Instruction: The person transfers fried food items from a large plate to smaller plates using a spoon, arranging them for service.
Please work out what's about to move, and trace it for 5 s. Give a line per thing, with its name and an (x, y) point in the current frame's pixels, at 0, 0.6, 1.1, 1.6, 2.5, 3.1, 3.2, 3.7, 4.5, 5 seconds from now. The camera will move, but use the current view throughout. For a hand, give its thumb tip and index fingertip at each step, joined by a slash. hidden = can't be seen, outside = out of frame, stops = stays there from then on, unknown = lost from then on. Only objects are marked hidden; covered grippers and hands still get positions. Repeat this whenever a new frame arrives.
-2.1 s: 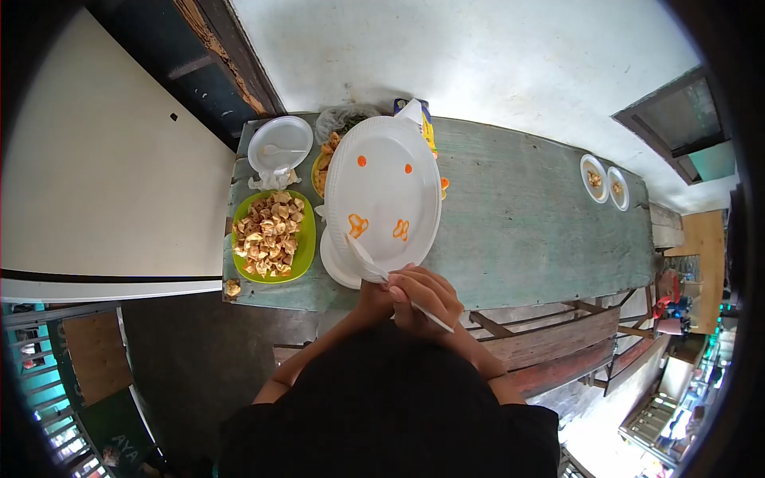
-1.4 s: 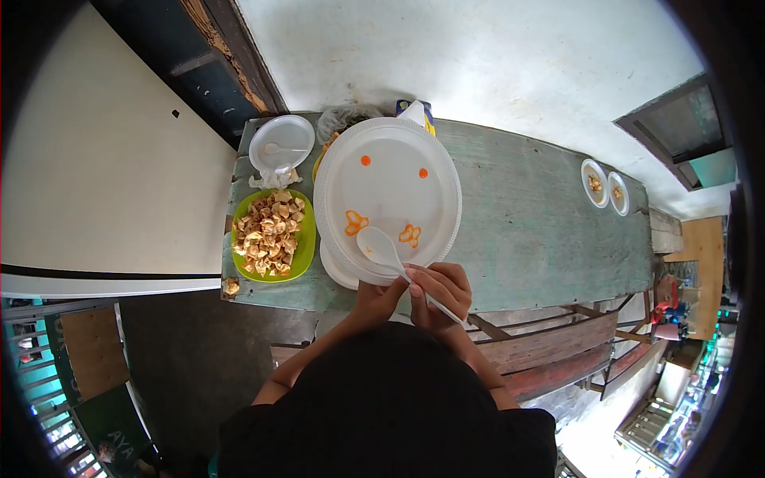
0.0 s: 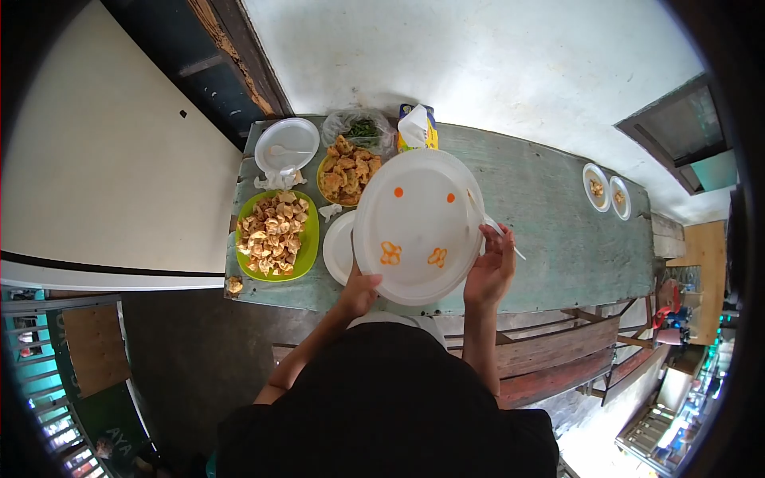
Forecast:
white plate with orange sauce patterns: (418, 227) (398, 227) (414, 221) (413, 236) (411, 263) (416, 265) (415, 263) (416, 193) (410, 177) (403, 172)
white plastic spoon: (490, 222) (468, 241) (431, 231) (437, 226) (442, 218) (452, 220) (456, 219) (442, 234) (419, 248) (441, 231)
left hand: (381, 284)/(372, 237) (372, 271)/(371, 243) (394, 276)/(385, 242) unknown
right hand: (514, 238)/(501, 225) (488, 242)/(478, 239) (447, 230)/(441, 226) (453, 227)/(447, 224) (458, 213)/(450, 215) (467, 216)/(461, 218) (475, 214)/(466, 217) (457, 237)/(450, 233) (419, 253)/(426, 246) (467, 240)/(456, 232)

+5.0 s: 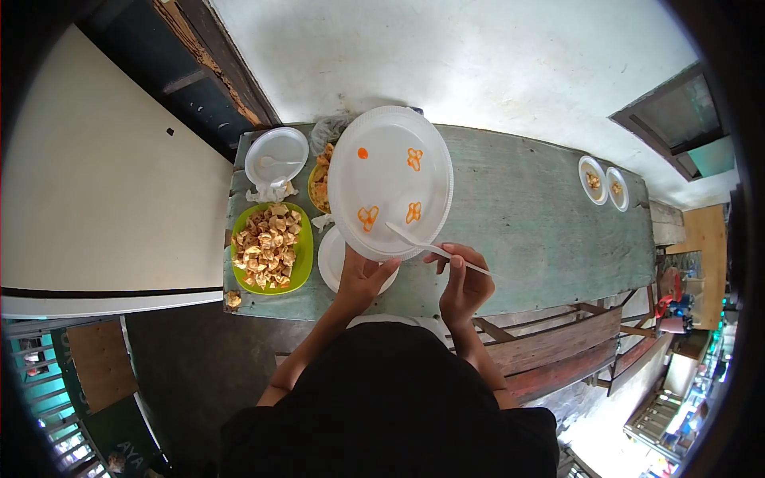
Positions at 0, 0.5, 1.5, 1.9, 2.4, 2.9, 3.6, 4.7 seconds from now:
white plate with orange sauce patterns: (391, 184) (390, 184) (390, 196) (400, 200) (403, 222) (405, 228) (420, 240) (404, 292)
white plastic spoon: (432, 247) (420, 242) (481, 223) (477, 227) (480, 228) (471, 241) (434, 253) (435, 242)
left hand: (397, 264)/(377, 223) (395, 263)/(375, 224) (356, 250)/(366, 219) (387, 267)/(373, 229) (357, 264)/(356, 226) (360, 254)/(366, 230) (380, 269)/(383, 238) (369, 238)/(385, 247)
right hand: (459, 256)/(447, 247) (438, 249)/(433, 240) (509, 237)/(495, 223) (501, 234)/(490, 230) (503, 233)/(490, 229) (491, 245)/(482, 239) (451, 254)/(446, 252) (452, 237)/(445, 239)

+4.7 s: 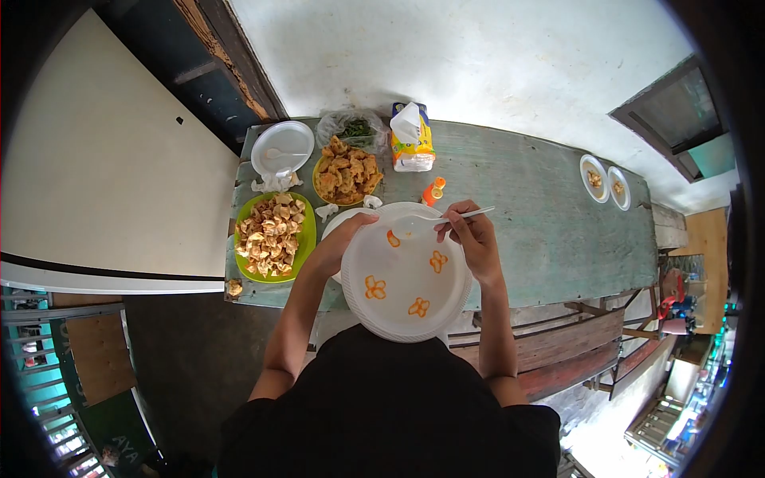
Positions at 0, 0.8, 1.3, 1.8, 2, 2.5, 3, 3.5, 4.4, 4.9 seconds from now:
white plate with orange sauce patterns: (406, 272) (407, 192) (393, 174) (393, 173) (391, 173) (393, 175) (392, 173) (388, 175) (399, 246) (391, 263)
white plastic spoon: (438, 220) (460, 221) (415, 249) (412, 252) (419, 248) (425, 234) (423, 232) (459, 222) (416, 242) (414, 218)
left hand: (373, 217)/(388, 228) (385, 233)/(380, 204) (399, 251)/(377, 208) (398, 252)/(369, 204) (397, 251)/(367, 203) (391, 247)/(369, 206) (391, 246)/(368, 205) (376, 238)/(362, 203) (347, 216)/(368, 218) (361, 200)/(381, 209)
right hand: (453, 215)/(448, 217) (480, 223)/(468, 221) (416, 257)/(424, 248) (412, 260)/(419, 252) (429, 253)/(427, 246) (441, 237)/(433, 234) (438, 238)/(431, 233) (479, 229)/(467, 223) (432, 240)/(423, 237) (430, 208)/(419, 213)

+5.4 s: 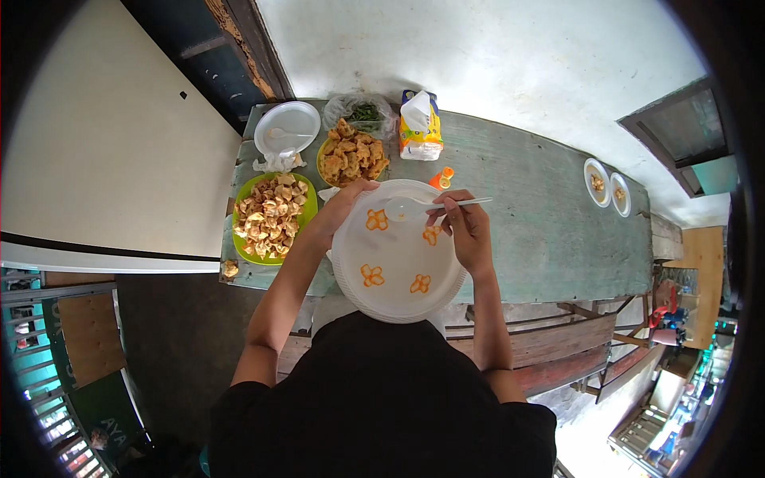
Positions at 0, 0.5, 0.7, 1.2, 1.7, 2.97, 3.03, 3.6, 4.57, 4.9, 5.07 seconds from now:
white plate with orange sauce patterns: (398, 251) (409, 180) (410, 173) (400, 160) (399, 159) (407, 191) (406, 189) (402, 185) (414, 213) stops
white plastic spoon: (435, 207) (450, 207) (435, 224) (420, 233) (420, 232) (437, 225) (426, 230) (406, 232) (449, 214) (433, 219) (433, 219)
left hand: (372, 182)/(393, 196) (344, 176)/(370, 169) (350, 186)/(376, 171) (349, 201)/(362, 175) (349, 206)/(360, 176) (335, 186)/(360, 175) (334, 187)/(358, 175) (330, 189)/(354, 177) (344, 190)/(367, 182) (357, 191)/(378, 186) (357, 190)/(380, 187)
right hand: (449, 200)/(437, 203) (469, 206)/(455, 204) (443, 226)/(435, 218) (424, 238)/(427, 228) (423, 236)/(425, 227) (453, 229)/(448, 221) (438, 236)/(436, 226) (413, 244)/(415, 233) (464, 220)/(457, 214) (451, 220)/(444, 218) (450, 219)/(443, 216)

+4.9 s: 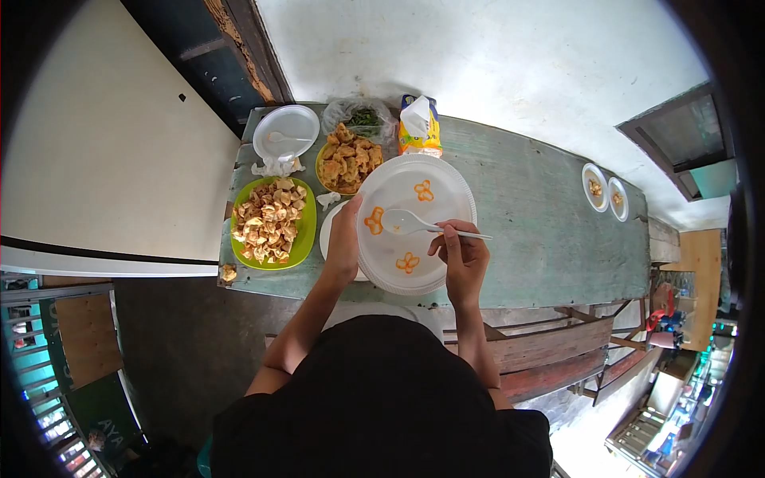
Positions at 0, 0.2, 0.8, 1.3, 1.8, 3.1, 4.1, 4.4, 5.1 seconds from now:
white plate with orange sauce patterns: (416, 225) (416, 224) (417, 222) (406, 256) (404, 261) (401, 205) (399, 235) (392, 215) (373, 155)
white plastic spoon: (432, 227) (431, 226) (436, 223) (439, 219) (428, 224) (470, 223) (428, 232) (421, 237) (468, 226)
left hand: (355, 198)/(377, 193) (356, 197)/(378, 193) (356, 194)/(382, 192) (370, 194)/(390, 205) (376, 197)/(393, 211) (342, 177)/(361, 175) (370, 170)/(387, 183) unknown
right hand: (449, 228)/(442, 225) (449, 227)/(441, 224) (453, 224)/(446, 222) (457, 218)/(449, 217) (445, 221)/(438, 221) (492, 223)/(483, 220) (444, 223)/(438, 227) (437, 228)/(431, 232) (478, 239)/(478, 231)

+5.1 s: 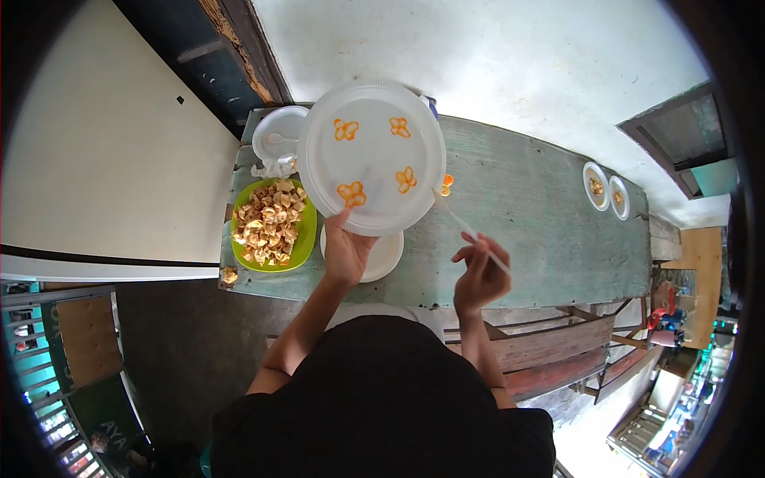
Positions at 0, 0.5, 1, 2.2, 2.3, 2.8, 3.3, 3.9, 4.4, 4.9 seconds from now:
white plate with orange sauce patterns: (372, 158) (362, 166) (360, 167) (394, 206) (395, 206) (394, 203) (394, 202) (363, 163) stops
white plastic spoon: (467, 229) (423, 232) (415, 234) (444, 236) (443, 236) (441, 240) (438, 236) (453, 218) (442, 222) (439, 225)
left hand: (340, 205)/(354, 184) (372, 244)/(367, 207) (374, 246)/(360, 209) (324, 177)/(350, 172) (324, 176)/(351, 172) (325, 175)/(348, 171) (326, 172)/(352, 168) (286, 198)/(307, 174) (284, 207)/(305, 178) (280, 208)/(305, 178)
right hand: (478, 242)/(478, 234) (423, 245)/(427, 238) (418, 248)/(420, 242) (461, 234)/(454, 232) (461, 235)/(455, 233) (457, 240)/(451, 239) (455, 240)/(447, 236) (472, 225)/(467, 219) (458, 227)/(453, 220) (456, 229)/(451, 223)

